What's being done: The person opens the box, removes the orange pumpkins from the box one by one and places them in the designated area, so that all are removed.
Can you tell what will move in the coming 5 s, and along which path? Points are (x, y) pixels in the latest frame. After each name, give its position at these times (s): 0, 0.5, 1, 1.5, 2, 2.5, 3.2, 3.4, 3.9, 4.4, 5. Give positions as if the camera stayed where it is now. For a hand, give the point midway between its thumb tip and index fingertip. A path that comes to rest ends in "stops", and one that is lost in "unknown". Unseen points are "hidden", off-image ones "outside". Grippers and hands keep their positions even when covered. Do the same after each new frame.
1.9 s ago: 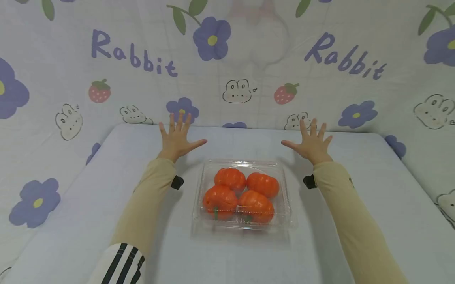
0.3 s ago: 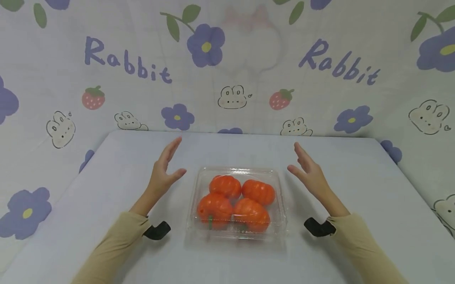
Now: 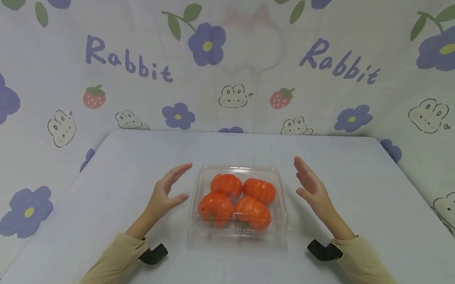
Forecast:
clear plastic clamshell box: (238, 204) (238, 204) (238, 204) (239, 202) (238, 201) (239, 200) (239, 199) (239, 198) (240, 197) (240, 193) (241, 191)
left hand: (196, 176) (203, 197) (204, 204) (207, 205) (206, 204) (205, 205) (203, 203) (202, 202) (205, 205) stops
right hand: (292, 170) (287, 199) (280, 207) (279, 208) (279, 208) (279, 207) (279, 207) (279, 206) (284, 200) (285, 170) (276, 156)

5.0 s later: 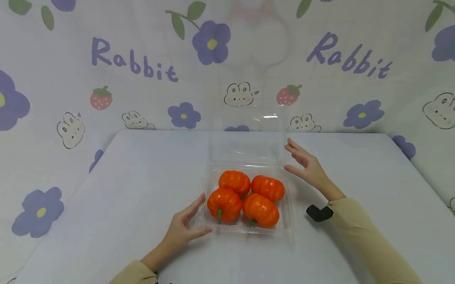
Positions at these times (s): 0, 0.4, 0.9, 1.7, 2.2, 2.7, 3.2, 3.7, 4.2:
right hand: (284, 155) (283, 157) (284, 158) (296, 150) (286, 167) (274, 189) (267, 198) (259, 206) (260, 207)

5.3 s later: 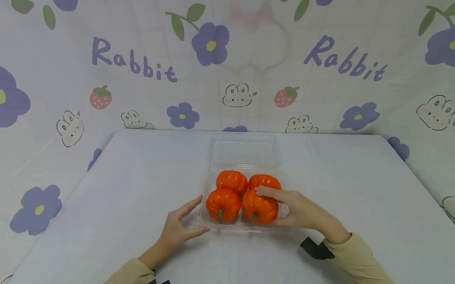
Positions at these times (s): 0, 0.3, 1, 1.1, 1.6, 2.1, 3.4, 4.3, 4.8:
small orange pumpkin: (260, 206) (262, 207) (266, 200) (267, 199) (273, 191) (282, 180) (305, 170) (310, 175) (312, 176)
right hand: (263, 202) (266, 202) (275, 194) (276, 193) (282, 184) (291, 173) (309, 167) (313, 172) (314, 172)

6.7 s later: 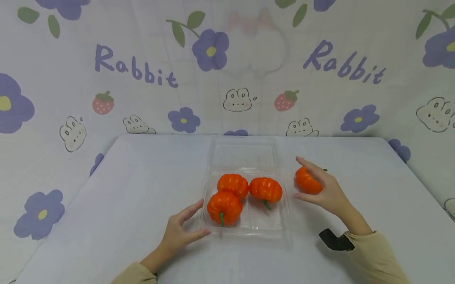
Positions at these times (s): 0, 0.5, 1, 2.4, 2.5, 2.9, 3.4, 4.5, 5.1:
small orange pumpkin: (265, 191) (265, 191) (265, 191) (264, 190) (264, 190) (268, 188) (269, 187) (289, 190) (318, 200)
right hand: (294, 173) (273, 188) (267, 194) (269, 185) (270, 185) (272, 183) (274, 181) (293, 183) (320, 193)

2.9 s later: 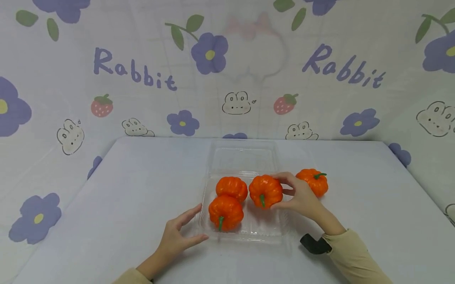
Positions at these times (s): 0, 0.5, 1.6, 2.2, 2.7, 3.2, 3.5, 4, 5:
small orange pumpkin: (266, 192) (267, 191) (288, 194) (317, 205) (320, 211) stops
right hand: (270, 187) (273, 185) (292, 187) (319, 197) (320, 202) (321, 204) (322, 204) (321, 205) (311, 191)

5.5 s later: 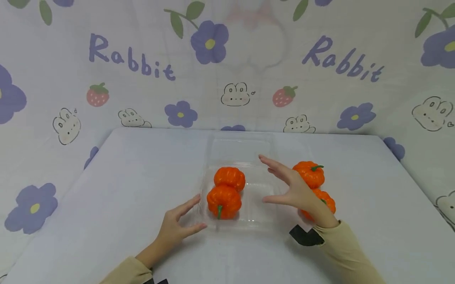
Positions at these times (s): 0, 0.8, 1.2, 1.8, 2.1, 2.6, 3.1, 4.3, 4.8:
right hand: (262, 176) (251, 183) (248, 178) (243, 182) (248, 176) (238, 185) (229, 196) (233, 195) (237, 193)

